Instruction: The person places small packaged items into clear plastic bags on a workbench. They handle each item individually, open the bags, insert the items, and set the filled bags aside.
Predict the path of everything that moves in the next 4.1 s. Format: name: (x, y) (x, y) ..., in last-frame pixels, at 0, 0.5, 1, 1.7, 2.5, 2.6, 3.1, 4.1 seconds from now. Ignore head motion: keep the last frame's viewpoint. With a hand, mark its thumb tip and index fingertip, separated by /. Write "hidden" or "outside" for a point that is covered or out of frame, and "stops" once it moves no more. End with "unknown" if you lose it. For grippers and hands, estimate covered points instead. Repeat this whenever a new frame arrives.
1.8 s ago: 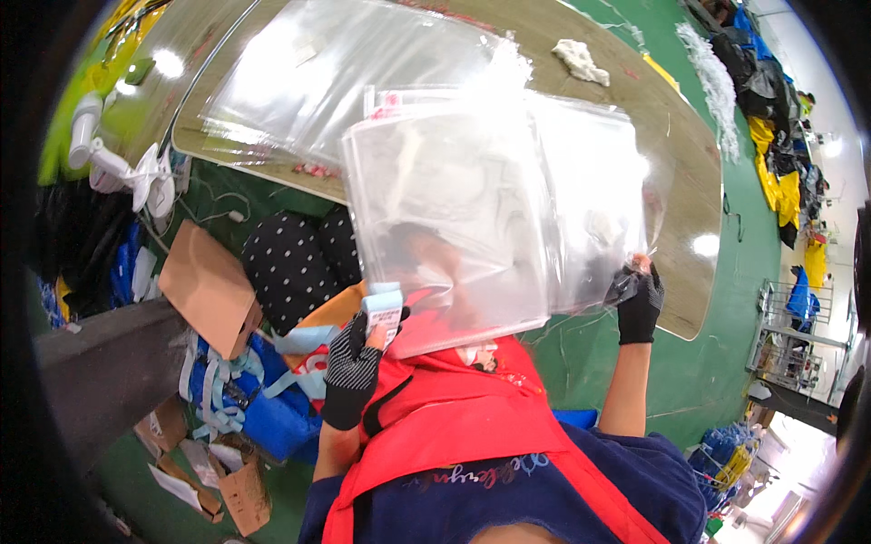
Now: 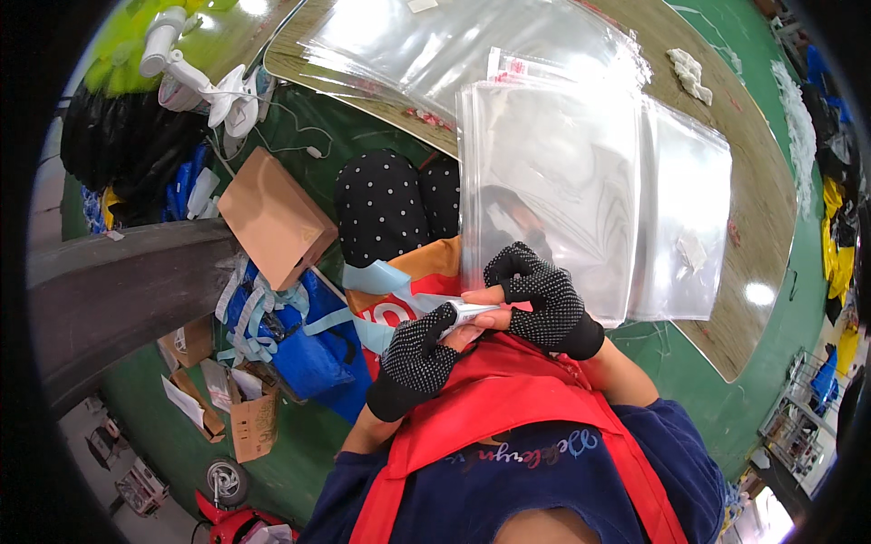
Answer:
label strip with light blue backing: (456, 314) (452, 325) (300, 336) (469, 283) (496, 328) (496, 328) (462, 308) (494, 293)
clear plastic bag: (548, 201) (548, 201) (550, 203) (680, 216) (686, 217) (686, 217) (686, 217) hidden
left hand: (473, 327)/(471, 311) (430, 335)/(427, 312) (281, 342)/(283, 315) (471, 281)/(480, 258) (489, 329)/(488, 311) (488, 329)/(486, 310) (451, 316)/(462, 300) (482, 301)/(492, 288)
right hand: (477, 321)/(469, 293) (539, 239)/(546, 231) (514, 289)/(539, 256) (689, 286)/(697, 286) (510, 316)/(509, 296) (509, 318)/(505, 298) (559, 235)/(567, 224) (580, 324)/(594, 298)

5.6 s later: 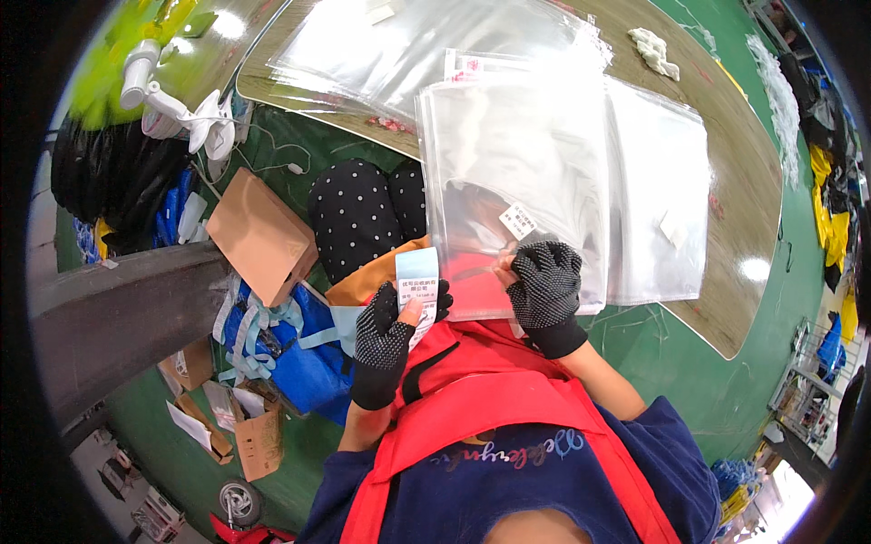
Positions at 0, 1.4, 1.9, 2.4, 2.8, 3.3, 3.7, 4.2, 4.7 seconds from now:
label strip with light blue backing: (416, 288) (447, 306) (229, 349) (429, 287) (431, 292) (474, 291) (476, 304) (370, 287) (452, 271)
clear plastic bag: (516, 197) (654, 193) (654, 193) (654, 193) (654, 193) hidden hidden hidden hidden
clear plastic bag: hidden (509, 197) (509, 197) (520, 203) (519, 201) (655, 194) (655, 194) (655, 194) hidden
clear plastic bag: hidden hidden hidden hidden hidden (512, 194) (512, 194) (511, 200) (668, 199)
left hand: (417, 300)/(427, 277) (464, 329)/(459, 315) (217, 358)/(222, 342) (407, 273)/(430, 262) (414, 278)/(434, 270) (471, 291)/(477, 297) (457, 324)/(456, 308) (366, 289)/(377, 269) (453, 280)/(456, 267)
right hand: (493, 276)/(508, 262) (472, 316)/(468, 292) (508, 263)/(519, 236) (515, 280)/(514, 274) (539, 267)/(533, 267) (521, 310)/(530, 275) (515, 267)/(511, 256) (497, 277)/(506, 254) (682, 285)/(700, 271)

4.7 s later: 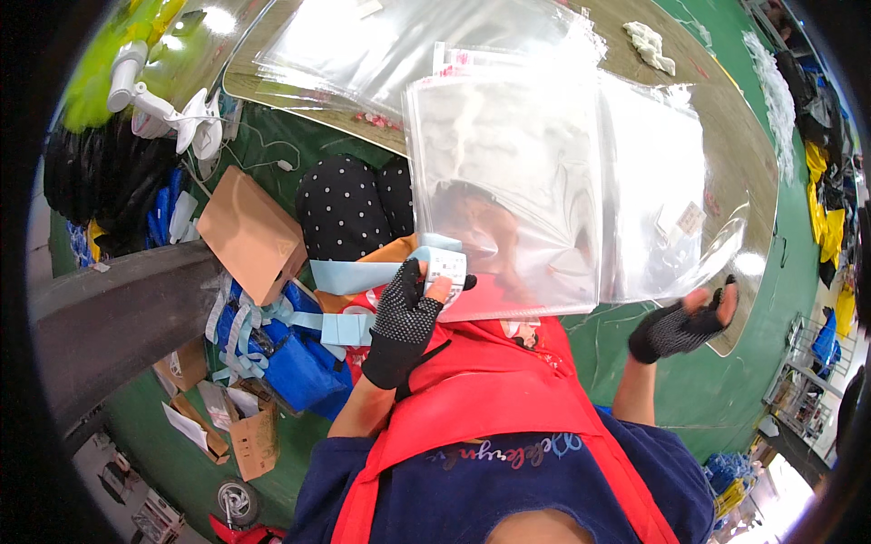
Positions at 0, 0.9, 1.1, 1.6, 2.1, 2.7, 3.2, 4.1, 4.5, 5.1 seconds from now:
label strip with light blue backing: (442, 269) (262, 315) (340, 315) (406, 284) (456, 288) (443, 312) (158, 405) (439, 286) (435, 302) (338, 309)
clear plastic bag: (505, 194) (505, 194) (505, 195) (506, 197) (651, 190) (651, 190) (651, 190) hidden hidden hidden
clear plastic bag: hidden hidden hidden hidden (501, 196) (501, 196) (501, 196) (651, 192) stops
left hand: (443, 279)/(447, 265) (257, 316)/(257, 299) (327, 304)/(334, 281) (402, 272)/(418, 250) (453, 300)/(461, 294) (447, 328)/(440, 309) (179, 377)/(179, 367) (433, 274)/(448, 265) (446, 326)/(446, 307) (334, 302)/(341, 282)
right hand: (678, 285)/(696, 271) (489, 274)/(501, 238) (482, 284)/(492, 255) (510, 272)/(516, 269) (499, 314)/(505, 275) (457, 306)/(452, 289) (505, 256)/(516, 239) (702, 285)/(717, 274) (452, 301)/(450, 266) (497, 262)/(510, 234)

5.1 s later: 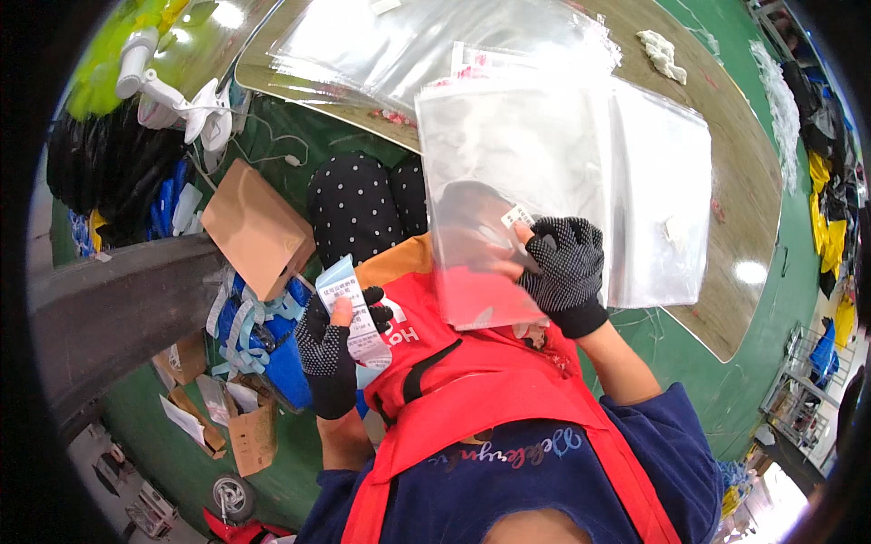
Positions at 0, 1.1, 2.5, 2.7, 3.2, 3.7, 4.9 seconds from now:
label strip with light blue backing: (348, 307) (458, 272) (461, 329) (461, 334) (345, 444) (315, 445) (469, 322)
clear plastic bag: (514, 201) (662, 201) (657, 195) (657, 195) (657, 195) hidden hidden
clear plastic bag: hidden (515, 197) (515, 197) (515, 197) (511, 200) (663, 202) (655, 195)
left hand: (345, 300)/(351, 280) (454, 274)/(461, 258) (458, 334)/(457, 318) (446, 358)/(461, 343) (347, 409)/(365, 388) (372, 385)/(397, 366) (455, 337)/(454, 319)
right hand: (509, 263)/(524, 235) (699, 264)/(690, 254) (478, 313)/(476, 299) (522, 244)/(528, 239) (488, 281)/(495, 255) (722, 280)/(734, 273) (511, 257)/(513, 255)

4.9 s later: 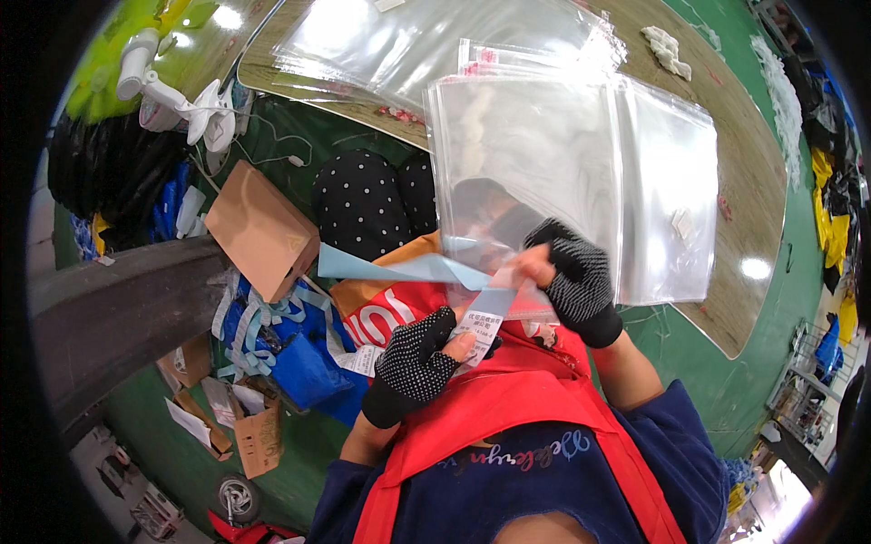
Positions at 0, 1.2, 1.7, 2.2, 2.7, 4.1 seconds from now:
label strip with light blue backing: (482, 321) (465, 273) (464, 288) (458, 317) (470, 286) (464, 312)
clear plastic bag: (524, 194) (659, 199) (669, 195) stops
left hand: (467, 336)/(466, 318) (458, 275)/(467, 254) (454, 292)/(460, 277) (471, 327)/(465, 309) (460, 328)/(449, 317) (466, 328)/(453, 306)
right hand: (525, 255)/(526, 253) (688, 95)/(698, 79) (493, 269)/(485, 212) (477, 310)/(485, 297) (495, 241)/(488, 257) (486, 279)/(477, 277)

